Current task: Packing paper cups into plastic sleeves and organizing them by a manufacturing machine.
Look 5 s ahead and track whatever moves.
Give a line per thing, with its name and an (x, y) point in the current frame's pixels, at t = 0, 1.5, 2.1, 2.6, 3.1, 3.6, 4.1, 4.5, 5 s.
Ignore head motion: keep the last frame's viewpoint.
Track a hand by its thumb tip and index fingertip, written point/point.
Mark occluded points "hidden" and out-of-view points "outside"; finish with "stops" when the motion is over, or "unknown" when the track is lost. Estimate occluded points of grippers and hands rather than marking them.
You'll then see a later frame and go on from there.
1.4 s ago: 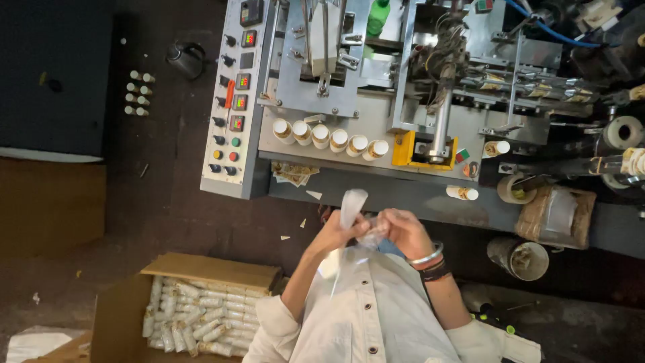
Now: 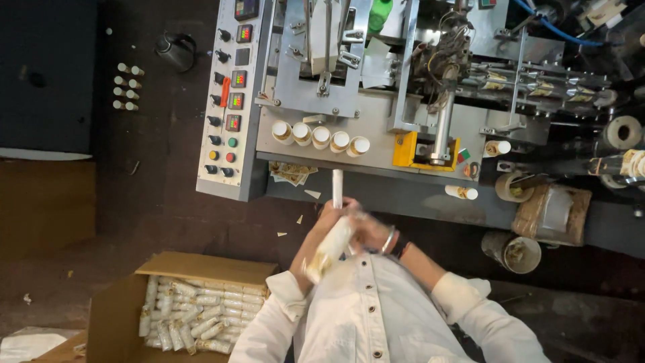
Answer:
bundle of clear plastic sleeves: (338, 194) (260, 274) (320, 206) (323, 215) (341, 216) (380, 209) (383, 208) (372, 217) (336, 212)
clear plastic sleeve: hidden hidden (363, 212) (357, 221) (373, 224) (405, 226) (410, 223) (403, 226) (330, 221)
crumpled paper cups: (633, 164) (633, 164) (633, 164) (633, 164) outside outside hidden hidden hidden
left hand: (354, 207)/(354, 205) (263, 300)/(258, 276) (346, 217)/(346, 222) (346, 235)/(343, 232) (362, 236)/(357, 234) (393, 233)/(386, 228) (398, 232)/(392, 229) (394, 236)/(390, 233) (363, 223)/(365, 222)
right hand: (351, 220)/(341, 226) (330, 243)/(334, 221) (382, 215)/(376, 216) (615, 169)/outside outside outside (456, 234)/(445, 222) (412, 221)/(410, 225) (389, 227)/(376, 216)

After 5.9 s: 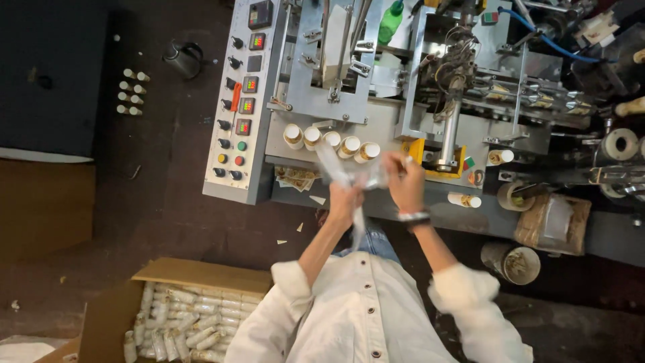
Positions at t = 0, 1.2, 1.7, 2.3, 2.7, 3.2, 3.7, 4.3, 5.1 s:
bundle of clear plastic sleeves: (343, 182) (290, 227) (251, 282) (279, 248) (312, 219) (326, 204) (340, 203) (329, 182) (335, 192)
short stack of paper cups: (367, 152) (300, 279) hidden hidden hidden hidden hidden hidden hidden
short stack of paper cups: (349, 147) (349, 147) (349, 147) (349, 147) (349, 147) (349, 147) (349, 147) (352, 155) (320, 254)
clear plastic sleeve: (369, 176) (301, 273) hidden hidden hidden hidden hidden hidden hidden
clear plastic sleeve: hidden hidden hidden hidden (336, 225) (350, 214) (347, 230) (348, 161) (321, 249)
left hand: (365, 183)/(364, 181) (303, 250)/(304, 242) (264, 294)/(239, 274) (295, 263)/(294, 254) (328, 224)/(328, 227) (346, 206)/(350, 206) (345, 221)/(349, 218) (340, 166)/(338, 164) (343, 209)/(349, 209)
right hand: (386, 160)/(384, 157) (298, 251)/(296, 236) (284, 261)/(279, 256) (294, 234)/(298, 234) (349, 211)/(350, 213) (368, 206)/(362, 199) (350, 218)/(346, 225) (361, 139)/(361, 136) (344, 210)/(328, 213)

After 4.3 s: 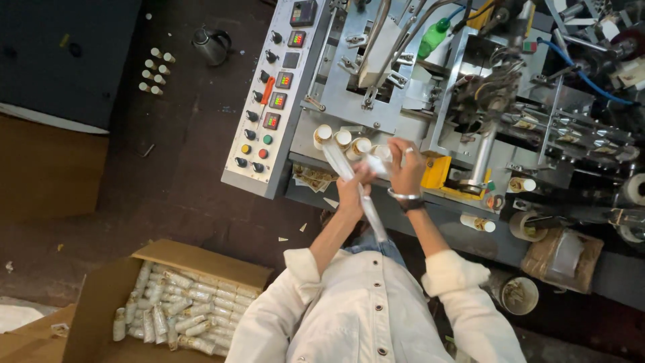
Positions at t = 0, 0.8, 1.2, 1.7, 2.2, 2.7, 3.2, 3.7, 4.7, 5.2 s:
bundle of clear plastic sleeves: (351, 182) (353, 193) (330, 198) (235, 307) (347, 213) (365, 211) (351, 214) (362, 233) (332, 196) (322, 195)
short stack of paper cups: (377, 158) (328, 251) (331, 235) hidden hidden hidden hidden hidden hidden hidden
short stack of paper cups: (359, 149) (359, 149) (359, 149) (359, 149) (359, 149) (359, 149) (359, 149) (359, 149) (314, 251) (310, 246)
clear plastic sleeve: (375, 164) (333, 247) (339, 228) hidden hidden hidden hidden hidden hidden hidden
clear plastic sleeve: hidden hidden hidden hidden (367, 214) (386, 239) (342, 220) (327, 231) (319, 247) (317, 241)
left hand: (364, 168)/(362, 165) (359, 211)/(364, 211) (343, 212)/(347, 209) (238, 302)/(235, 292) (357, 237)/(351, 225) (370, 228)/(370, 230) (362, 225)/(368, 228) (351, 256)/(357, 239) (347, 210)/(348, 210) (331, 217)/(332, 211)
right hand: (394, 144)/(394, 142) (363, 212)/(346, 212) (367, 184)/(361, 183) (334, 239)/(331, 231) (359, 227)/(358, 230) (413, 233)/(404, 247) (388, 216)/(384, 220) (359, 254)/(355, 252) (347, 221)/(336, 220) (328, 218)/(331, 206)

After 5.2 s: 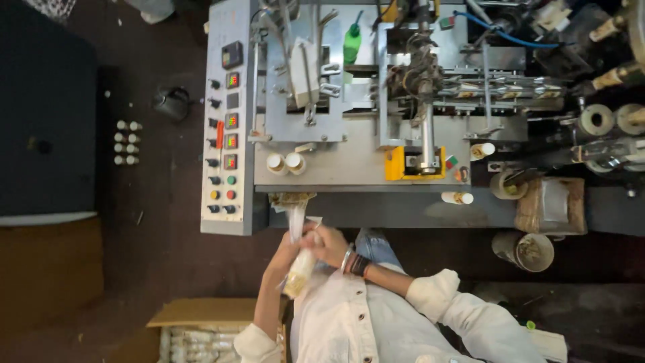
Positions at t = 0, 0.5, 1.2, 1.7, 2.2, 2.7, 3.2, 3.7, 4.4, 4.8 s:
bundle of clear plastic sleeves: (296, 220) (314, 231) (343, 248) (354, 259) (470, 205) (426, 244) (345, 227) (271, 239) (279, 223) (297, 212)
long stack of paper cups: hidden outside outside outside (511, 219) (474, 213) (382, 198) (293, 233) (305, 223) (321, 222)
right hand: (305, 240)/(306, 228) (397, 235)/(397, 226) outside outside (516, 251)/(507, 215) (499, 182)/(484, 168) (380, 209)/(377, 197) (331, 169)/(345, 152) (327, 196)/(329, 179) (313, 232)/(316, 208)

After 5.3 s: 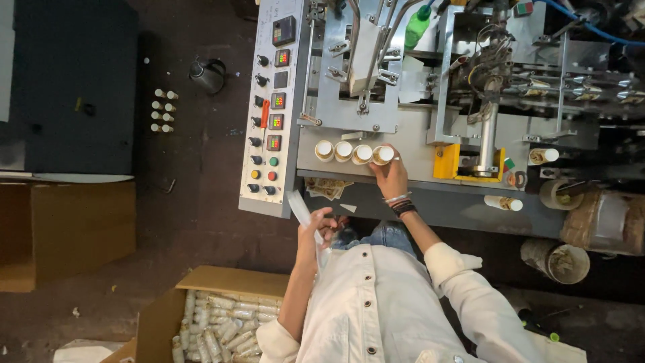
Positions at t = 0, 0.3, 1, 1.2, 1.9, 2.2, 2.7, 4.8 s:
bundle of clear plastic sleeves: (307, 224) (307, 221) (329, 209) (327, 213) (343, 221) (337, 214) (318, 214) hidden
small stack of printed paper cups: (503, 203) (503, 203) (469, 204) (422, 203) (377, 225) (375, 220) (350, 215) hidden
tall stack of printed paper cups: (543, 156) (543, 156) (543, 156) (543, 156) (543, 156) (543, 156) (543, 156) (557, 162)
left hand: (320, 214)/(328, 211) (323, 217)/(329, 214) (346, 216)/(349, 215) (345, 217)/(349, 215) (367, 229)/(371, 214) (365, 227)/(367, 213) (342, 217)/(346, 202) unknown
right hand: (371, 163)/(387, 145) (386, 187)/(399, 172) (458, 198)/(472, 196) (412, 204)/(425, 198) (390, 212)/(392, 191) (399, 201)/(402, 179) (376, 163)/(398, 138) (539, 163)/(558, 159)

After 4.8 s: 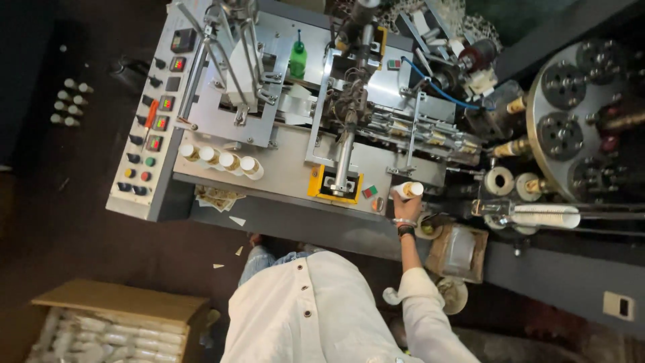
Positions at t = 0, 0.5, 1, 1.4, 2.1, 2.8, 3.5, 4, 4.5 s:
bundle of clear plastic sleeves: hidden hidden hidden hidden (279, 251) (235, 259) (206, 273) (184, 276) (197, 270)
tall stack of printed paper cups: (407, 191) (407, 208) (402, 228) (388, 229) (319, 246) (239, 258) (222, 273) (197, 278) (211, 273)
short stack of paper cups: hidden hidden hidden hidden hidden hidden (250, 210) (259, 179) (244, 178)
right hand: (394, 191)/(410, 188) (394, 209)/(408, 205) (389, 227)/(401, 223) (375, 228)/(381, 226) (297, 265)/(293, 245) (250, 202)/(253, 188) (246, 224)/(253, 211) (251, 185)/(267, 177) (230, 236)/(232, 217)

